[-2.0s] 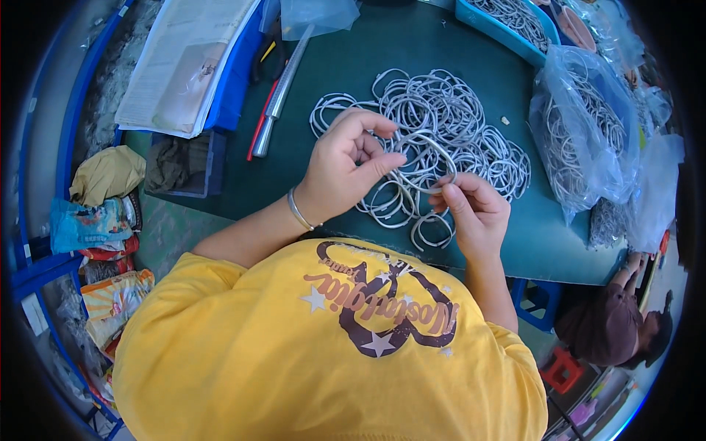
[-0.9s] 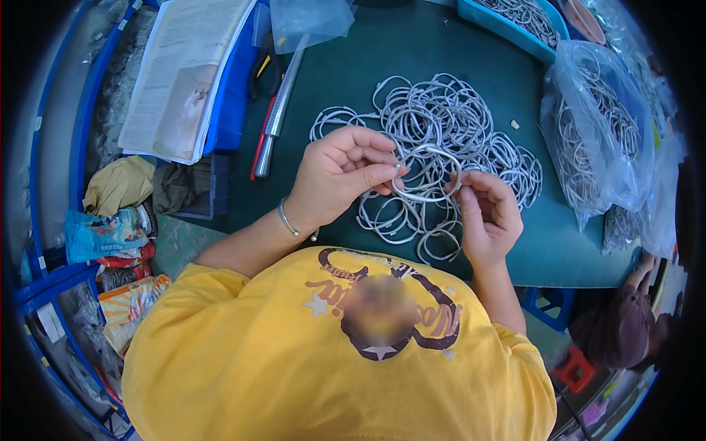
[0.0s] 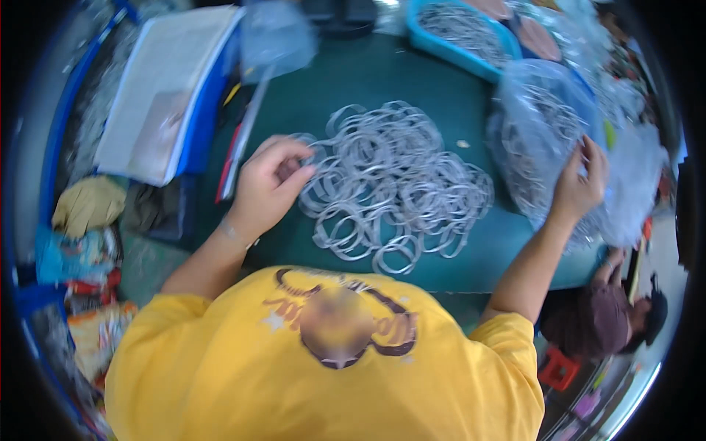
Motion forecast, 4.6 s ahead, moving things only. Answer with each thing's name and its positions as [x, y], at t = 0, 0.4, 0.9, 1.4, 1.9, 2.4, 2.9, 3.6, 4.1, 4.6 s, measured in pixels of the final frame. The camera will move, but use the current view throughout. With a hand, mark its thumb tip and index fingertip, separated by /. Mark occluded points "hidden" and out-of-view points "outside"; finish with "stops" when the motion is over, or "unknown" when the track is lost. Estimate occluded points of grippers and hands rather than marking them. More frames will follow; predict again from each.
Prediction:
silver bangle: hidden [330, 179] [376, 189] [375, 189] [371, 195] [369, 195] [373, 201] hidden hidden hidden
silver bangle: hidden hidden hidden hidden hidden hidden hidden hidden [341, 188] [361, 205]
left hand: [308, 173]/[304, 154] [308, 176]/[302, 171] [357, 200]/[357, 189] [350, 198]/[349, 180] [349, 200]/[349, 190] [335, 179]/[340, 195] [338, 201]/[341, 197] [298, 191]/[296, 167] [321, 199]/[322, 191] [340, 214]/[340, 201]
right hand: [579, 144]/[585, 137] [377, 177]/[364, 170] [397, 185]/[400, 183] [393, 201]/[393, 193] [390, 198]/[395, 189] [397, 199]/[399, 190] [414, 187]/[396, 191] [472, 135]/[468, 124] [360, 190]/[363, 185] [385, 203]/[385, 198]

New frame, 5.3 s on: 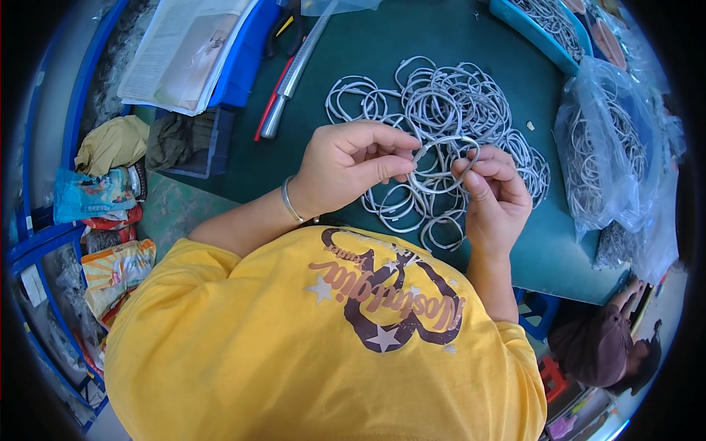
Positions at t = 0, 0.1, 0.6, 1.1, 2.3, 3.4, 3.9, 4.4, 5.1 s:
silver bangle: [445, 164] [445, 164] [444, 170] [643, 148] hidden hidden hidden hidden hidden
silver bangle: hidden hidden hidden hidden [445, 148] [436, 156] [429, 149] [432, 139] [437, 163]
left hand: [401, 164]/[412, 146] [402, 163]/[414, 149] [402, 173]/[415, 168] [381, 150]/[390, 149] [412, 179]/[417, 171] [410, 180]/[428, 168] [399, 172]/[418, 170] [410, 151]/[421, 149] [405, 148]/[418, 142]
right hand: [467, 174]/[474, 167] [466, 176]/[474, 167] [483, 160]/[465, 155] [643, 161]/[648, 158] [465, 148]/[477, 135] [466, 154]/[444, 145] [435, 177]/[433, 157] [434, 177]/[430, 167] [468, 157]/[454, 152]

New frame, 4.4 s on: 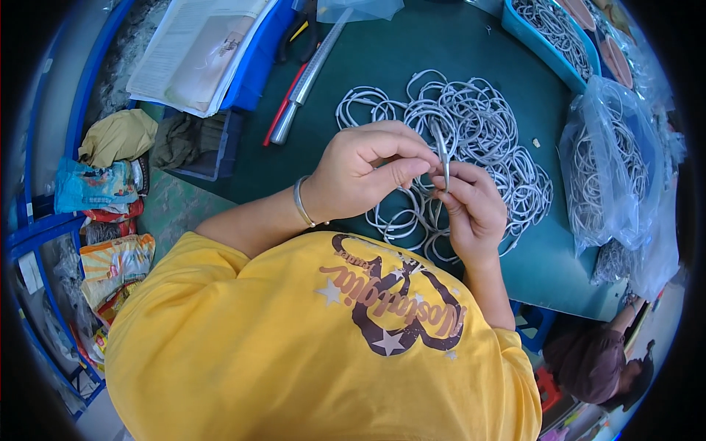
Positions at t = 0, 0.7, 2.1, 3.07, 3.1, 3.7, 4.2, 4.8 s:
silver bangle: [441, 154] [444, 178] hidden hidden hidden hidden hidden hidden
silver bangle: hidden hidden hidden [438, 152] [435, 149] [447, 141] [428, 157] [439, 159]
left hand: [420, 166]/[430, 164] [414, 162]/[427, 157] [390, 140]/[389, 126] [419, 145]/[418, 137] [421, 143]/[420, 135] [406, 108]/[410, 115] [409, 127]/[415, 135] [419, 136]/[427, 149]
right hand: [440, 191]/[437, 181] [475, 173]/[461, 167] [627, 145]/[625, 157] [444, 171]/[461, 149] [450, 169]/[469, 147] [475, 159]/[492, 138] [467, 175]/[469, 152] [469, 172]/[459, 160]

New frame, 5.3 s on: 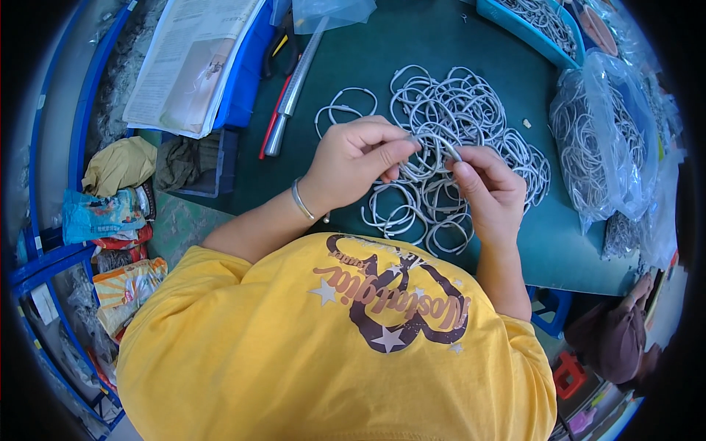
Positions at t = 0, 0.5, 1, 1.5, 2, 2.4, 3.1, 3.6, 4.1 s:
silver bangle: [431, 150] [432, 164] [431, 155] [426, 155] [456, 155] [636, 161] hidden hidden hidden
silver bangle: hidden hidden hidden hidden hidden [358, 108] [387, 135] [440, 164] [436, 156]
left hand: [408, 145]/[416, 148] [415, 168]/[418, 147] [406, 143]/[411, 126] [401, 146]/[406, 132] [415, 153]/[427, 143] [335, 109]/[335, 93] [376, 146]/[376, 134] [422, 166]/[420, 132] [409, 160]/[408, 129]
right hand: [453, 170]/[453, 151] [453, 172]/[454, 162] [455, 171]/[469, 145] [458, 156]/[441, 158] [488, 163]/[486, 157] [635, 147]/[641, 140] [408, 140]/[412, 131] [467, 173]/[464, 144] [465, 161]/[461, 147]

